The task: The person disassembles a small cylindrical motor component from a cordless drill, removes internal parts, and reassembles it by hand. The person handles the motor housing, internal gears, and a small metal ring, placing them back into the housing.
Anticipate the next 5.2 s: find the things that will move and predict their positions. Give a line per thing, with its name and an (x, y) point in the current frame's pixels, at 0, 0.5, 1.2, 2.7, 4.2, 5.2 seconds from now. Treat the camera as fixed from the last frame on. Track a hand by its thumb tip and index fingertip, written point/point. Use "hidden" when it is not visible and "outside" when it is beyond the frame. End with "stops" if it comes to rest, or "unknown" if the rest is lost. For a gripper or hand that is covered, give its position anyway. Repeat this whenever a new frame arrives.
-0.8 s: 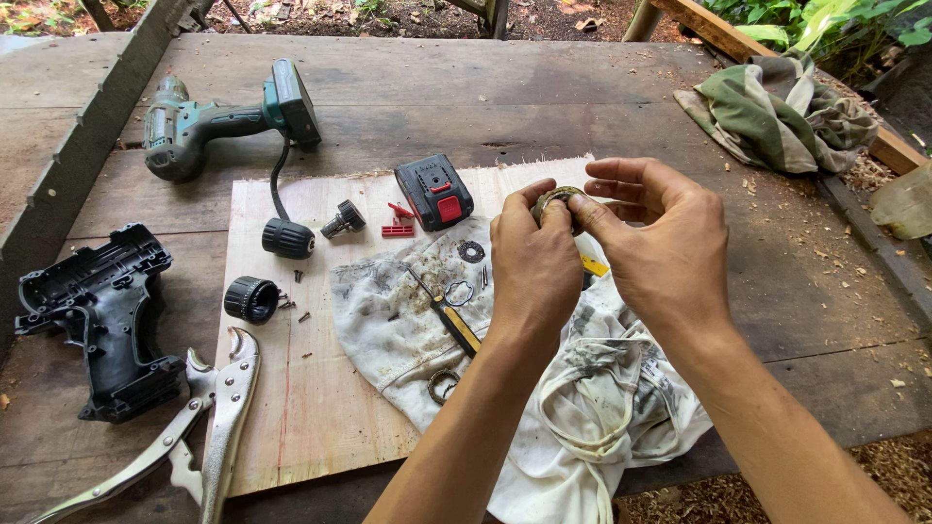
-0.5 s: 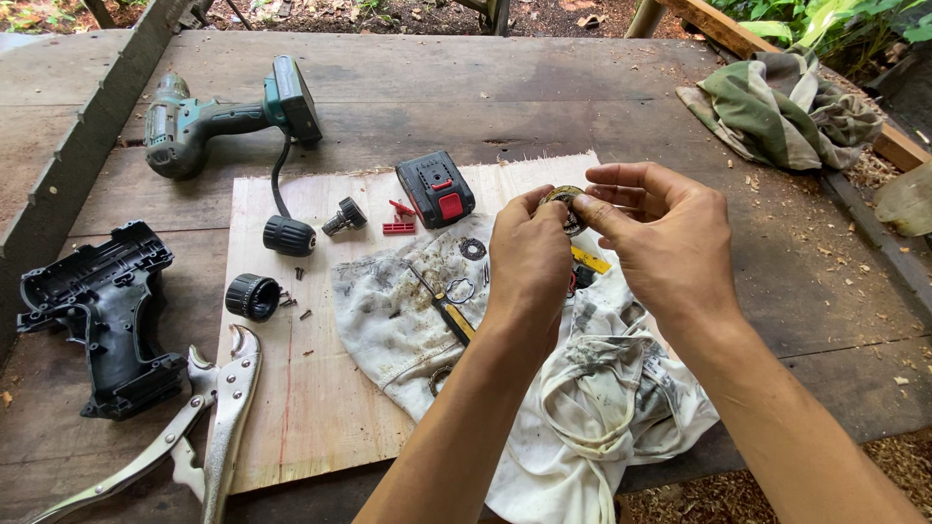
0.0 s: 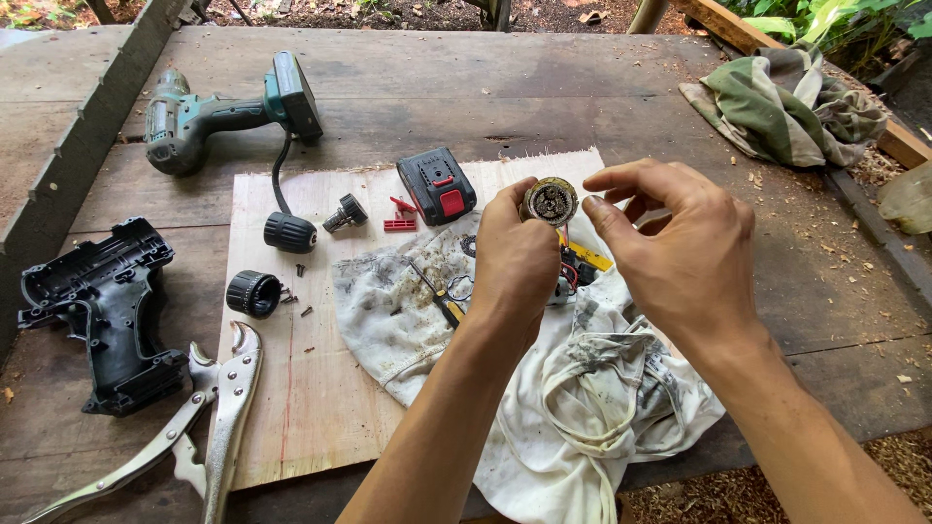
cylindrical gear housing: (550, 201) (542, 197) (547, 205) (551, 212) (547, 215) (544, 219)
left hand: (550, 228)/(548, 181) (561, 211)/(526, 168) (556, 228)/(549, 172) (580, 222)/(556, 181) (563, 232)/(550, 180) (561, 232)/(550, 181)
right hand: (594, 202)/(596, 184) (564, 196)/(572, 181) (566, 194)/(565, 179) (570, 199)/(579, 191) (567, 206)/(572, 192) (562, 209)/(566, 198)

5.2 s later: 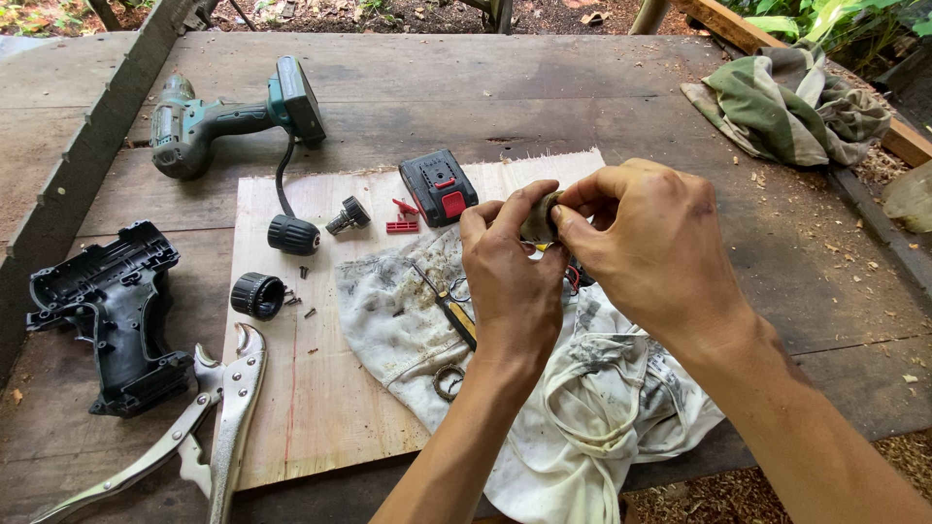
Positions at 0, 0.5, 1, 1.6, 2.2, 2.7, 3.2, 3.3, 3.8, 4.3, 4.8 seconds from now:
cylindrical gear housing: (543, 218) (539, 225) (536, 232) (508, 217) (469, 226) (498, 258) (497, 261) (495, 263) (498, 265) (494, 202) (524, 195)
left hand: (560, 231)/(549, 181) (554, 231)/(548, 181) (553, 245)/(545, 196) (535, 240)/(512, 176) (496, 251)/(479, 183) (523, 282)/(509, 218) (524, 285)/(513, 227) (519, 288)/(510, 231) (516, 291)/(508, 235) (518, 236)/(507, 175) (545, 231)/(536, 168)
right hand: (561, 209)/(564, 198) (556, 212)/(563, 199) (550, 223)/(553, 211) (574, 238)/(579, 234) (514, 320)/(519, 317) (543, 281)/(548, 267) (523, 263)/(525, 249) (520, 267)/(528, 256) (521, 285)/(544, 252) (520, 301)/(536, 291) (552, 285)/(566, 277)

